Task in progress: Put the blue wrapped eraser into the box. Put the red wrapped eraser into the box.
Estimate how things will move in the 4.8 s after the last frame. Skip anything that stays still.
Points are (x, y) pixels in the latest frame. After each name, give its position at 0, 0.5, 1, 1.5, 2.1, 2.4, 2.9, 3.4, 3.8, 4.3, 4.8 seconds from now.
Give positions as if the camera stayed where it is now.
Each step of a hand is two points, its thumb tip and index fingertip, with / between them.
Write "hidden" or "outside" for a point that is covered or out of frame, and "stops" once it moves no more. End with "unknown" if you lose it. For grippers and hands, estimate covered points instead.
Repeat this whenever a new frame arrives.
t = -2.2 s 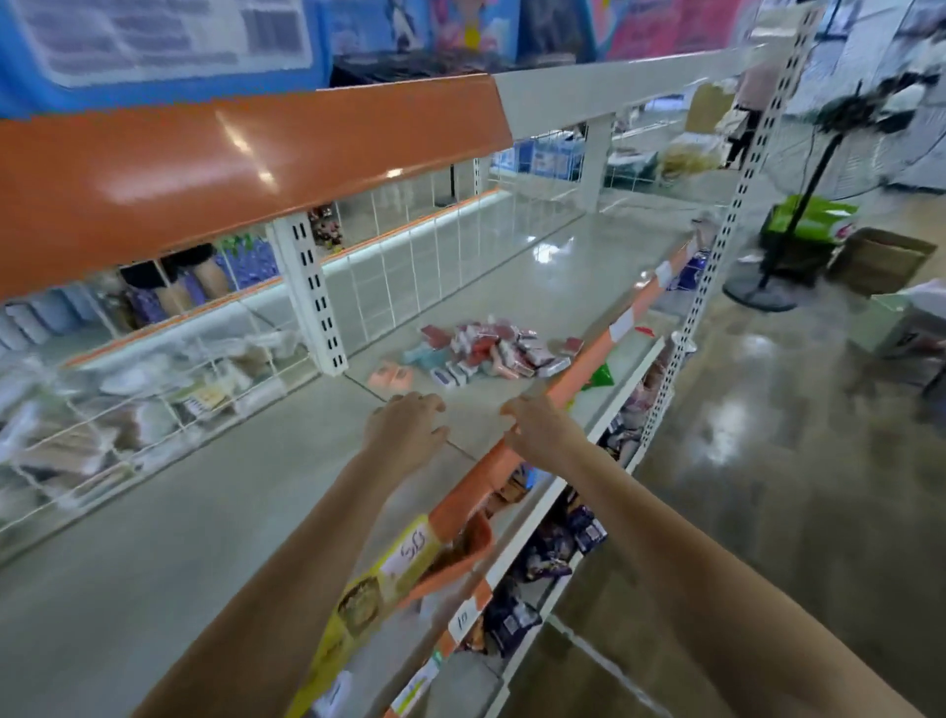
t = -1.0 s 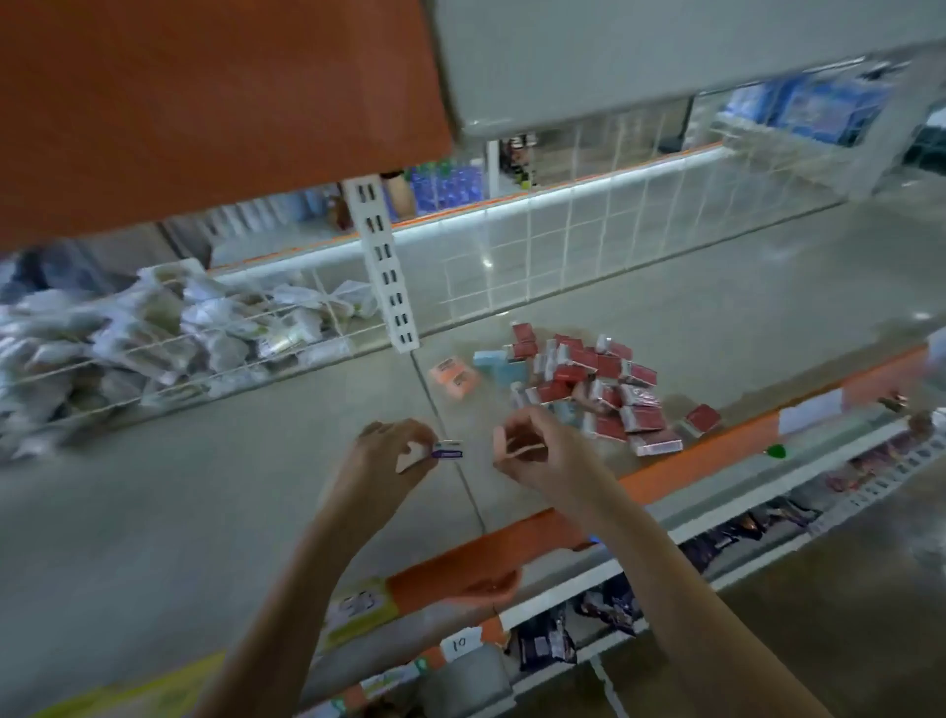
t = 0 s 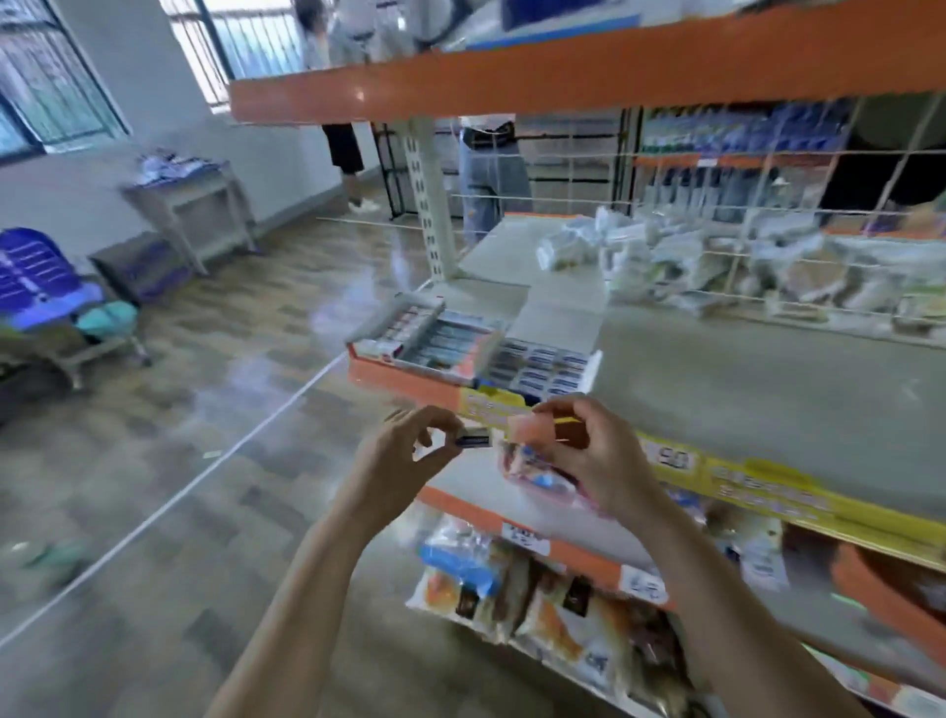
blue wrapped eraser: (473, 438) (389, 344) (399, 313) (419, 315) (427, 315) (426, 316) (430, 314) (490, 322) hidden hidden hidden
pink eraser: (531, 429) (443, 331) (435, 346) (431, 348) (440, 362) stops
left hand: (451, 451)/(457, 437) (388, 359)/(389, 347) (402, 330)/(405, 319) (425, 329)/(430, 319) (432, 328)/(436, 320) (431, 330)/(434, 322) (435, 327)/(439, 319) (514, 336)/(521, 330) (565, 354)/(573, 348) (570, 362)/(572, 356) (613, 352)/(628, 344)
right hand: (526, 443)/(535, 414) (442, 345)/(447, 323) (433, 353)/(439, 335) (430, 345)/(443, 340) (449, 357)/(453, 351) (443, 353)/(446, 351) (443, 353)/(449, 353) (579, 358)/(587, 352) (596, 370)/(609, 362) (600, 376)/(611, 363) (646, 375)/(668, 371)

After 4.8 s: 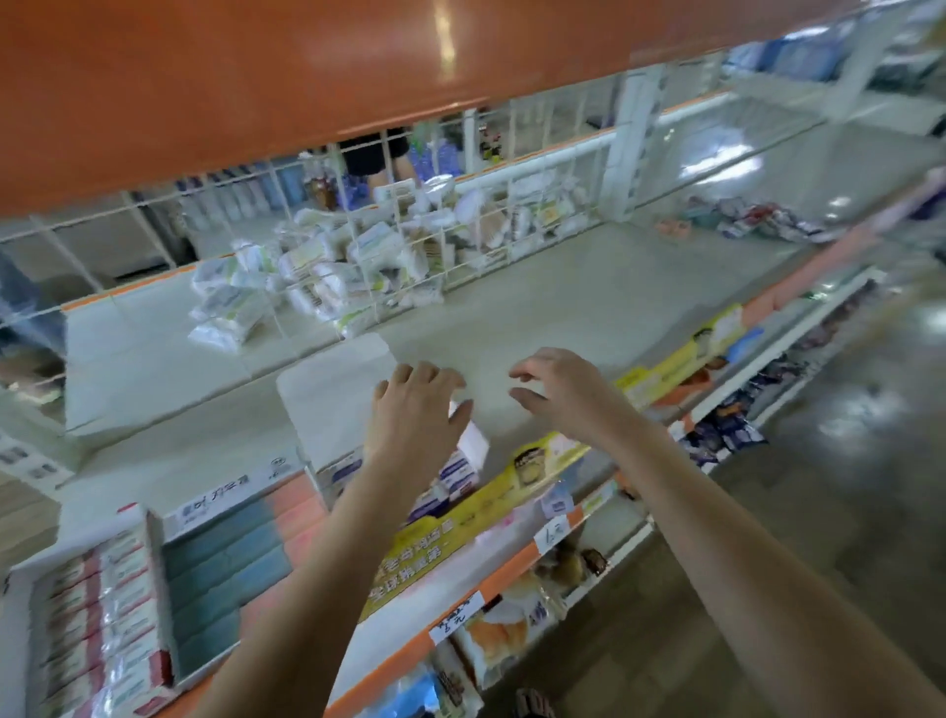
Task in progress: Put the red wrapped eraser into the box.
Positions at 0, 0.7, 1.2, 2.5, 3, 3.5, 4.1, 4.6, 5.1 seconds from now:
blue wrapped eraser: hidden hidden hidden (686, 286) (519, 545) (168, 667) outside outside outside
red wrapped eraser: hidden hidden hidden (705, 273) (561, 480) (220, 557) (61, 675) (50, 677) (79, 654)
left hand: (468, 390)/(462, 371) (786, 291)/(765, 278) (729, 227)/(736, 221) (669, 291)/(694, 279) (501, 561)/(515, 549) (138, 682)/(148, 660) outside outside outside
right hand: (508, 386)/(510, 368) (815, 304)/(802, 281) (817, 236)/(802, 227) (708, 263)/(717, 282) (559, 462)/(572, 485) (222, 534)/(210, 555) (46, 659)/(49, 659) (46, 677)/(50, 671) (53, 658)/(53, 647)

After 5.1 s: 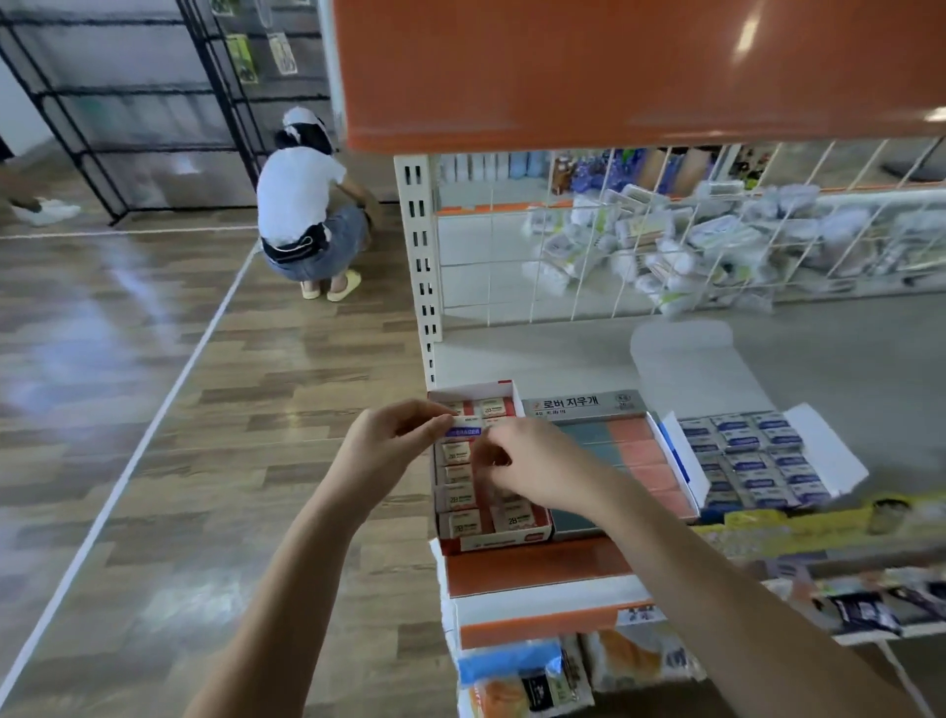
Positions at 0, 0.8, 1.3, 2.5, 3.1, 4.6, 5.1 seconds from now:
blue wrapped eraser: (464, 428) (768, 414) (780, 443) hidden hidden hidden hidden
left hand: (450, 416)/(460, 417) (780, 404)/(785, 408) (794, 436)/(782, 430) (827, 422)/(803, 408) outside outside outside
right hand: (475, 464)/(466, 456) (835, 409)/(825, 394) (826, 420)/(811, 400) (851, 416)/(827, 398) outside outside outside

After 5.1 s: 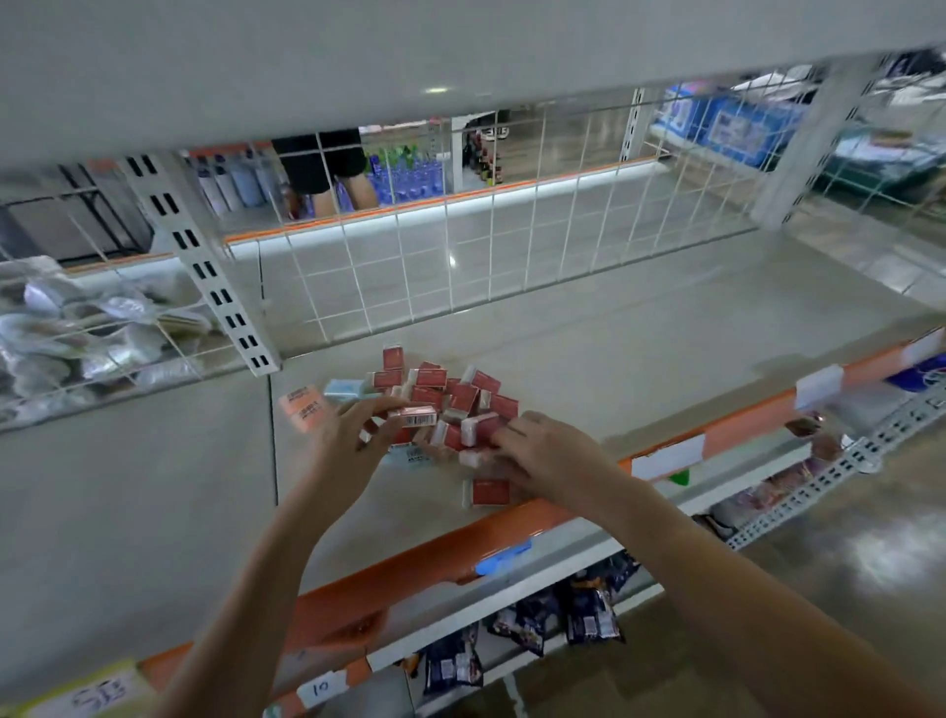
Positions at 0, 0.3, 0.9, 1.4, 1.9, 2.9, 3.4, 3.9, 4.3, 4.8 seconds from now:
red wrapped eraser: (414, 417) (373, 418) outside hidden hidden outside outside hidden hidden hidden
red wrapped eraser: (482, 429) (453, 422) outside outside outside outside hidden hidden hidden hidden
left hand: (396, 417)/(403, 398) (350, 414)/(358, 428) outside unknown
right hand: (494, 464)/(500, 455) (474, 428)/(464, 412) outside outside outside outside outside outside outside outside/(263, 663)

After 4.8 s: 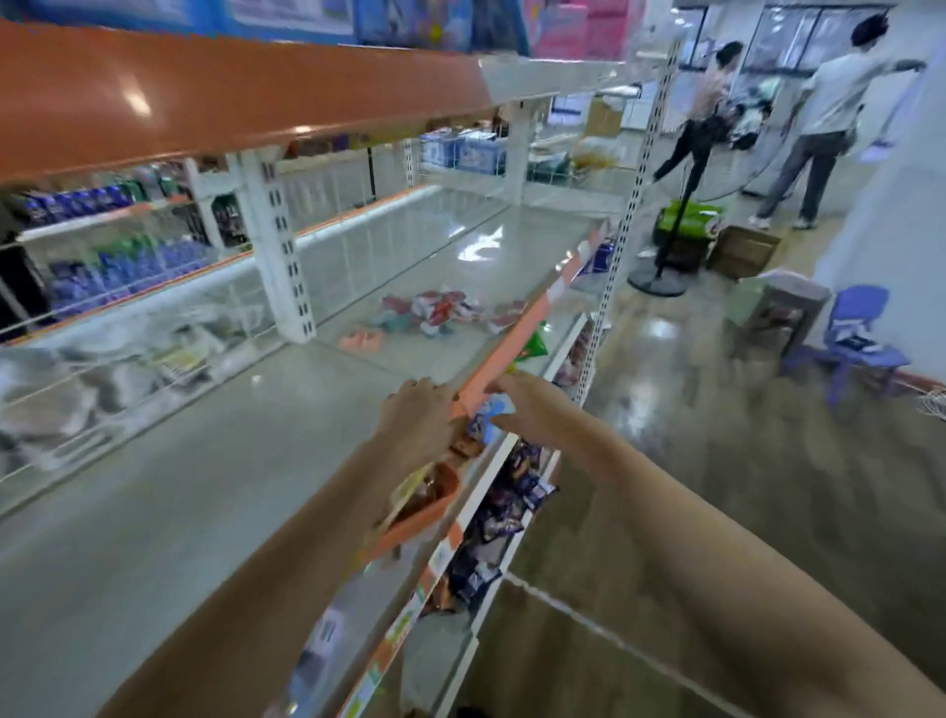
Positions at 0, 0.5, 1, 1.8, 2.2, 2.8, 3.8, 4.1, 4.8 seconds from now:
red wrapped eraser: hidden hidden (435, 306) (442, 314) (397, 362) outside hidden hidden hidden
red wrapped eraser: hidden hidden (470, 312) (452, 298) (415, 331) outside hidden hidden hidden
left hand: (466, 417)/(447, 401) (439, 311)/(429, 299) (432, 306)/(426, 296) (443, 324)/(435, 309) (371, 359)/(392, 367) outside unknown
right hand: (492, 414)/(487, 385) (482, 323)/(471, 315) (473, 315)/(467, 305) (459, 298)/(447, 295) (419, 325)/(420, 333) outside unknown

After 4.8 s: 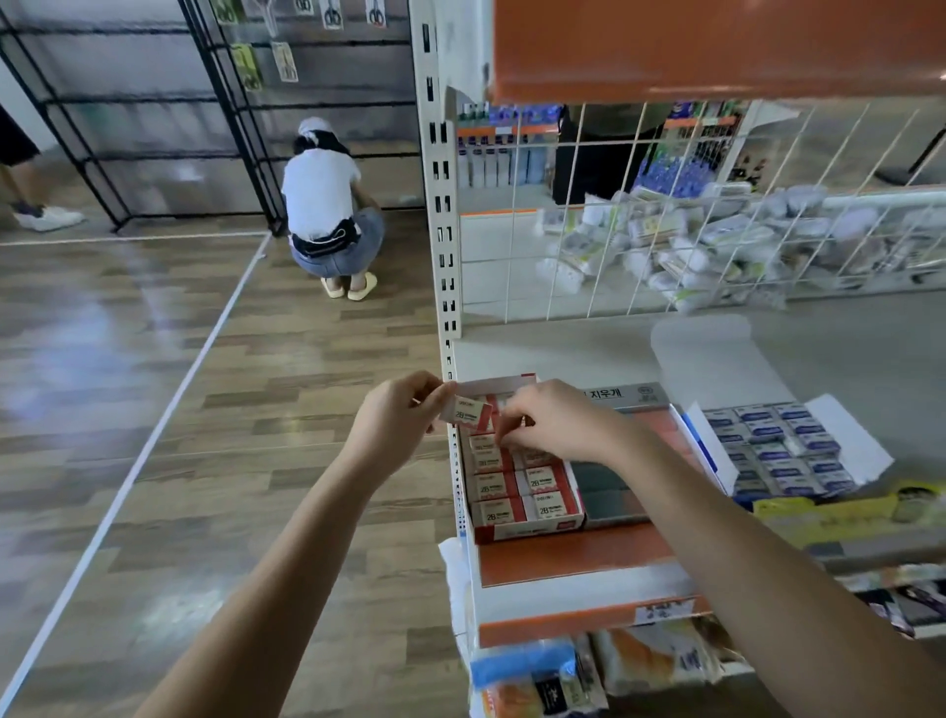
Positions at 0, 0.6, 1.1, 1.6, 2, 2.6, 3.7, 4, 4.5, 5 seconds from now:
red wrapped eraser: (467, 412) (514, 417) hidden hidden hidden hidden hidden hidden hidden hidden
red wrapped eraser: hidden hidden hidden hidden hidden outside outside outside (837, 555) (499, 436)
red wrapped eraser: hidden hidden hidden hidden hidden outside outside outside (877, 475) (539, 405)
left hand: (451, 384)/(450, 404) (517, 402)/(506, 418) (626, 373)/(613, 354) outside outside outside outside outside (804, 555)/(839, 562) (483, 425)/(490, 431)
right hand: (500, 432)/(490, 435) (565, 427)/(556, 405) (662, 380)/(651, 351) outside outside outside outside outside (863, 452)/(878, 466) (539, 394)/(531, 397)

